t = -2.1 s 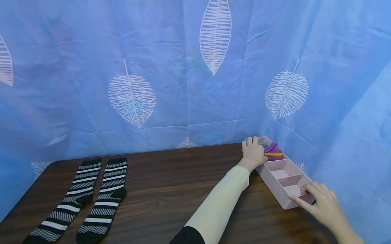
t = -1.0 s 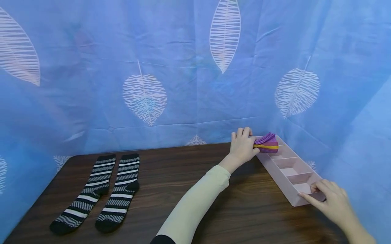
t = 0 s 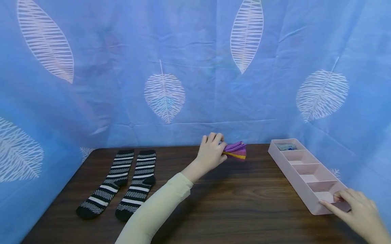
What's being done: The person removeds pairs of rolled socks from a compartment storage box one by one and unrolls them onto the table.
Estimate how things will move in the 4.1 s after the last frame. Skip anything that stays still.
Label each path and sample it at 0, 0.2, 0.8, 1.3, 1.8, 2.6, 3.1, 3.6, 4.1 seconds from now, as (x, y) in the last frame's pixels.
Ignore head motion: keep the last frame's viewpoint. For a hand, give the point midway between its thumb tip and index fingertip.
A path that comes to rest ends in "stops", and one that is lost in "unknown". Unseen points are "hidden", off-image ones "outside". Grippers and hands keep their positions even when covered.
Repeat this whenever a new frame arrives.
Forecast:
purple sock with yellow stripes: (235, 149) (226, 152) (208, 173) (203, 179) (200, 187) stops
purple sock with yellow stripes: (236, 155) (227, 158) (209, 179) (204, 187) (200, 194) (199, 194) stops
left hand: (230, 150) (221, 153) (203, 172) (198, 180) (195, 184) (197, 180) (198, 182) (199, 179) (200, 176)
right hand: (332, 204) (332, 204) (331, 204) (331, 203) (315, 197) (247, 187) (217, 195) (199, 208) (201, 212)

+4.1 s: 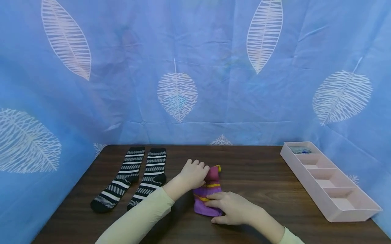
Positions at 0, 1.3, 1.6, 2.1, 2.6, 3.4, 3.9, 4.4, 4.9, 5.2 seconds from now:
purple sock with yellow stripes: (208, 188) (207, 183) (207, 182) (207, 182) (207, 181) (206, 177) (206, 178) (206, 178) (207, 176) (206, 175)
left hand: (210, 176) (216, 163) (215, 160) (214, 156) (210, 156) (203, 146) (203, 153) (197, 158) (192, 168) (187, 177)
right hand: (212, 212) (213, 212) (213, 212) (213, 211) (213, 212) (213, 211) (213, 211) (221, 210) (225, 202) (231, 196)

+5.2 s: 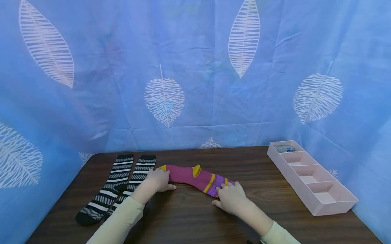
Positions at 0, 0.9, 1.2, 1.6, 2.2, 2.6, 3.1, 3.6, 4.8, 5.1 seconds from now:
purple sock with yellow stripes: (195, 177) (186, 179) (184, 180) (181, 179) (174, 180) (168, 182) (166, 182) (167, 183) (167, 178) (169, 178)
left hand: (177, 180) (176, 206) (178, 216) (180, 222) (179, 227) (176, 229) (177, 228) (175, 230) (173, 214) (176, 218)
right hand: (219, 197) (213, 175) (206, 172) (197, 169) (184, 169) (175, 169) (175, 161) (181, 157) (181, 155) (182, 152)

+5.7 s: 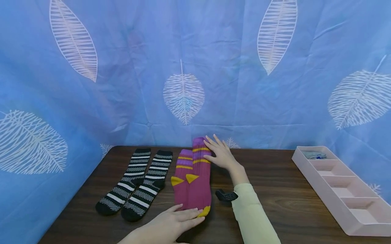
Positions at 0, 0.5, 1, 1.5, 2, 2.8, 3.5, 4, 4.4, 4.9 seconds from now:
purple sock with yellow stripes: (200, 180) (207, 181) (213, 186) (220, 184) stops
left hand: (204, 233) (217, 236) (224, 242) (223, 238) (221, 227) (224, 225) (266, 190) (298, 172) (310, 165) (314, 156)
right hand: (208, 148) (215, 155) (220, 159) (224, 152) (242, 138) (291, 166) (350, 207) (374, 224) stops

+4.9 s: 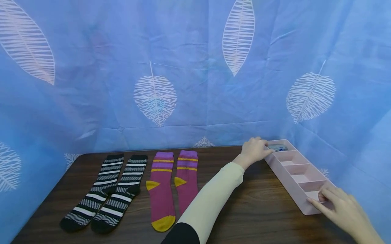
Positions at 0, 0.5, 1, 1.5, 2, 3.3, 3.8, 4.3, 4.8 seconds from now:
pair of gray socks: (278, 148) (277, 147) (278, 148) (279, 146) (278, 146) (280, 146) (283, 143) (285, 141) (282, 145)
left hand: (277, 149) (278, 148) (277, 149) (275, 148) (274, 148) (275, 149) (281, 139) (286, 134) (282, 138)

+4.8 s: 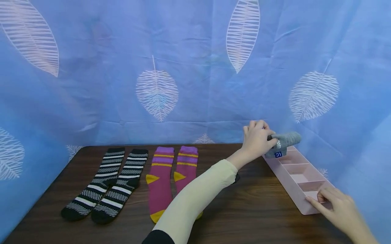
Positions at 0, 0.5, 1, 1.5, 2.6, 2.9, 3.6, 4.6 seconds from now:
pair of gray socks: (281, 144) (272, 154) (262, 184) (253, 200) (241, 196) (241, 198) (239, 196) (234, 191)
left hand: (282, 137) (269, 147) (260, 175) (253, 190) (238, 186) (243, 190) (243, 192) (241, 175)
right hand: (318, 203) (318, 202) (318, 201) (318, 201) (258, 198) (249, 208) (243, 217) (243, 217)

